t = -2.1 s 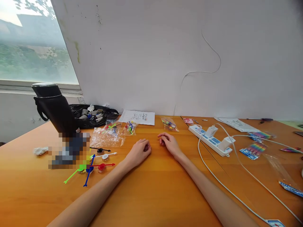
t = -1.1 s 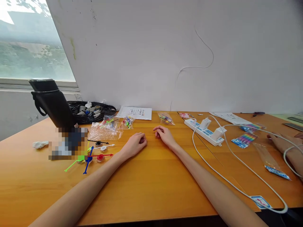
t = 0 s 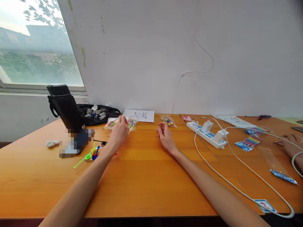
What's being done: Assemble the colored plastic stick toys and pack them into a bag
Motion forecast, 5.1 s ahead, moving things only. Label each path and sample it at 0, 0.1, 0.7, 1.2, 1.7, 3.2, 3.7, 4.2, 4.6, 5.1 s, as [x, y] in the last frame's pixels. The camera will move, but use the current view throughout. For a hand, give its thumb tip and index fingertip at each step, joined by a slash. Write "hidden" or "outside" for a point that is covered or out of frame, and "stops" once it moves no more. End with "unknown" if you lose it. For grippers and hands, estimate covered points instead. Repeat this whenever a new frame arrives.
clear plastic bag: [116, 124] [129, 122] [144, 126] [149, 132] [149, 133] hidden hidden hidden [148, 128] [145, 126]
white plastic arrow spinner: [108, 148] [108, 148] [108, 148] [108, 148] [108, 148] [108, 148] [107, 146] [127, 129] [151, 110] [146, 119]
left hand: [126, 127]/[128, 125] [133, 128]/[136, 125] [144, 132]/[145, 131] [150, 143]/[152, 122] [143, 138]/[148, 120] unknown
right hand: [158, 128]/[157, 126] [156, 129]/[156, 125] [156, 131]/[149, 132] [157, 128]/[153, 127] [154, 131]/[152, 128] unknown

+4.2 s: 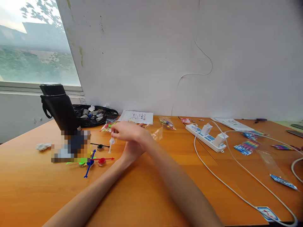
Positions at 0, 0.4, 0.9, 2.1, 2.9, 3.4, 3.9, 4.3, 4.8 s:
white plastic arrow spinner: [126, 133] [152, 113] [146, 122] [139, 134] hidden hidden hidden [140, 138] [138, 136]
red plastic arrow spinner: [102, 161] [102, 161] [102, 161] [102, 161] [102, 161] [103, 160] [122, 126] [161, 115] [142, 133]

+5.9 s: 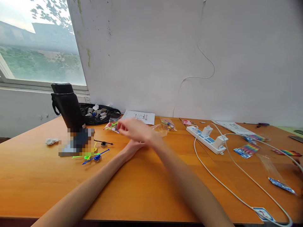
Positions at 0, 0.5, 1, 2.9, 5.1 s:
clear plastic bag: [150, 130] [154, 132] [157, 130] [141, 133] hidden
blue plastic arrow spinner: [97, 157] [96, 157] [113, 134] [138, 134] hidden
black plastic arrow spinner: [104, 143] [104, 143] [104, 143] [123, 125] hidden
green plastic arrow spinner: [88, 156] [88, 156] [88, 156] [88, 156] [102, 128]
right hand: [122, 130]/[120, 130] [108, 153]/[106, 150] [121, 128]/[121, 129] [129, 121]/[123, 122] [113, 123]/[107, 125]

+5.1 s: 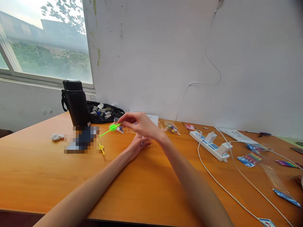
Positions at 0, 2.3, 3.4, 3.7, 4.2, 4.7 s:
clear plastic bag: hidden [157, 132] [148, 132] [150, 131] [150, 140] [148, 147]
blue plastic arrow spinner: hidden hidden [144, 136] [146, 135] [152, 144] [150, 149]
black plastic arrow spinner: hidden hidden [143, 138] [146, 137] [153, 145] [151, 151]
green plastic arrow spinner: [113, 127] [156, 134] [150, 131] [152, 129] [150, 133] [149, 140]
yellow plastic arrow spinner: [101, 148] [112, 134] [152, 127] [155, 127] [150, 131] [147, 141]
right hand: [124, 124]/[118, 126] [125, 128]/[118, 133] [156, 119]/[154, 124] [158, 119]/[155, 121] [157, 126]/[153, 128] [160, 122]/[160, 120]

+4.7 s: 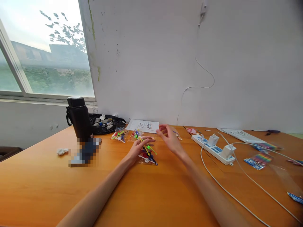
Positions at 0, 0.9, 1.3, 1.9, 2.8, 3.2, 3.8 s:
clear plastic bag: [148, 155] [152, 158] [153, 158] [154, 156] [154, 156] [155, 156] [156, 153]
white plastic arrow spinner: [142, 161] [149, 169] [151, 168] [152, 167] [152, 167] [154, 167] [155, 165]
red plastic arrow spinner: [144, 159] [149, 165] [150, 163] [150, 161] [150, 161] [151, 162] [157, 165]
blue plastic arrow spinner: [150, 158] [154, 167] [156, 165] [156, 164] [157, 164] [158, 164] [159, 163]
black plastic arrow spinner: [151, 159] [155, 168] [157, 167] [158, 166] [158, 166] [159, 165] [160, 164]
green plastic arrow spinner: [148, 148] [152, 156] [152, 155] [154, 154] [154, 154] [155, 154] [156, 152]
yellow plastic arrow spinner: [146, 149] [149, 153] [150, 153] [151, 151] [151, 151] [152, 151] [154, 150]
left hand: [149, 140]/[152, 138] [146, 140]/[146, 141] [148, 140]/[147, 137] [145, 138]/[144, 139] [145, 137]/[142, 137] [146, 140]/[145, 139] [153, 149]/[154, 142]
right hand: [158, 130]/[158, 128] [162, 140]/[159, 143] [161, 140]/[160, 138] [162, 140]/[161, 139] [162, 139]/[161, 138] [162, 139]/[162, 138] [164, 137]/[163, 137]

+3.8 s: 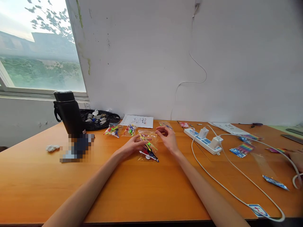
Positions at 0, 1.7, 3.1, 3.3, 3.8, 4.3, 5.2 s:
clear plastic bag: [149, 146] [181, 131] stops
clear plastic toy packet: [130, 131] [130, 131] [150, 138] [151, 139] [148, 137] [148, 141] [143, 136]
bunch of colored arrow spinners: [130, 131] [130, 131] [151, 139] [151, 139] [148, 139] [149, 143] [151, 141]
left hand: [146, 141]/[147, 136] [139, 133]/[141, 133] [140, 141]/[140, 138] [141, 142]/[142, 135] [141, 139]/[135, 129] [142, 138]/[142, 132] [142, 136]/[140, 123]
right hand: [157, 130]/[157, 130] [184, 131]/[190, 128] [161, 136]/[159, 136] [159, 138]/[158, 138] [156, 138]/[155, 131] [158, 135]/[158, 132] [154, 139]/[152, 136]

